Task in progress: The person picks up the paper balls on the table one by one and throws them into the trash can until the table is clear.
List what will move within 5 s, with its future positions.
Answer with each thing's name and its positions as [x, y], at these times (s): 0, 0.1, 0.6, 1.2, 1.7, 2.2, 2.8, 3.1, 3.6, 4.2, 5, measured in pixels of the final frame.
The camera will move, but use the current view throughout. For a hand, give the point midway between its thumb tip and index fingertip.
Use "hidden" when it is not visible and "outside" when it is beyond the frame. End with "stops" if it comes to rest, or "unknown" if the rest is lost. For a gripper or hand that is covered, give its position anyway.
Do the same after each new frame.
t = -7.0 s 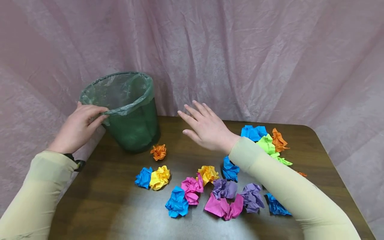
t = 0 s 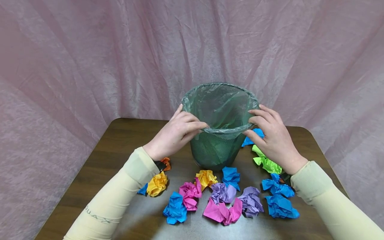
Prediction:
left hand: [201, 130] [201, 130] [200, 130] [203, 128] [197, 119] unknown
right hand: [245, 128] [245, 129] [244, 129] [242, 127] [246, 120] [248, 123] [252, 129] [257, 131] [269, 134] [277, 144] [278, 148]

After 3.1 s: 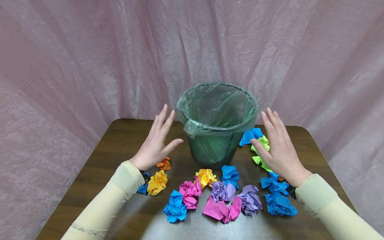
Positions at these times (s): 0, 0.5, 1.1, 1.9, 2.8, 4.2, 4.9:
orange crumpled paper ball: hidden [273, 141] [273, 141] [273, 141] [273, 141] [277, 147] [280, 152]
left hand: [176, 128] [159, 130] [146, 138] [178, 173] [254, 197] unknown
right hand: [254, 128] [266, 132] [274, 142] [276, 146] [274, 143] [270, 151] [274, 153]

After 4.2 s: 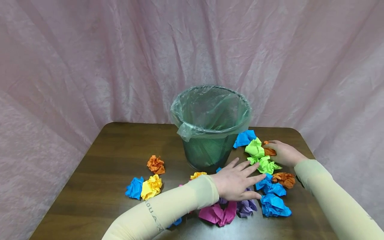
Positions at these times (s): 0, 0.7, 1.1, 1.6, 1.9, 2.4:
orange crumpled paper ball: [270, 149] [273, 154] [279, 150] [287, 139] [289, 129] [281, 113]
right hand: [263, 153] [267, 154] [272, 152] [279, 140] [279, 130] [271, 116]

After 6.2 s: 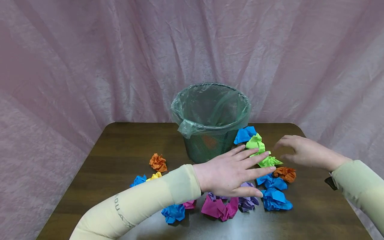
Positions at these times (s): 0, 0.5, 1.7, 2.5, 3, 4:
orange crumpled paper ball: [285, 174] [285, 174] [287, 175] [291, 166] [288, 155] [291, 135]
left hand: [263, 180] [262, 194] [265, 191] unknown
right hand: [274, 154] [278, 175] [278, 175] [281, 167] [280, 156] [283, 137]

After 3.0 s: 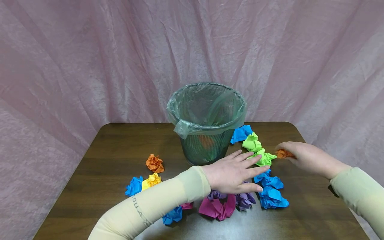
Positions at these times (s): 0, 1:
orange crumpled paper ball: [284, 154] [286, 134]
right hand: [276, 155] [278, 135]

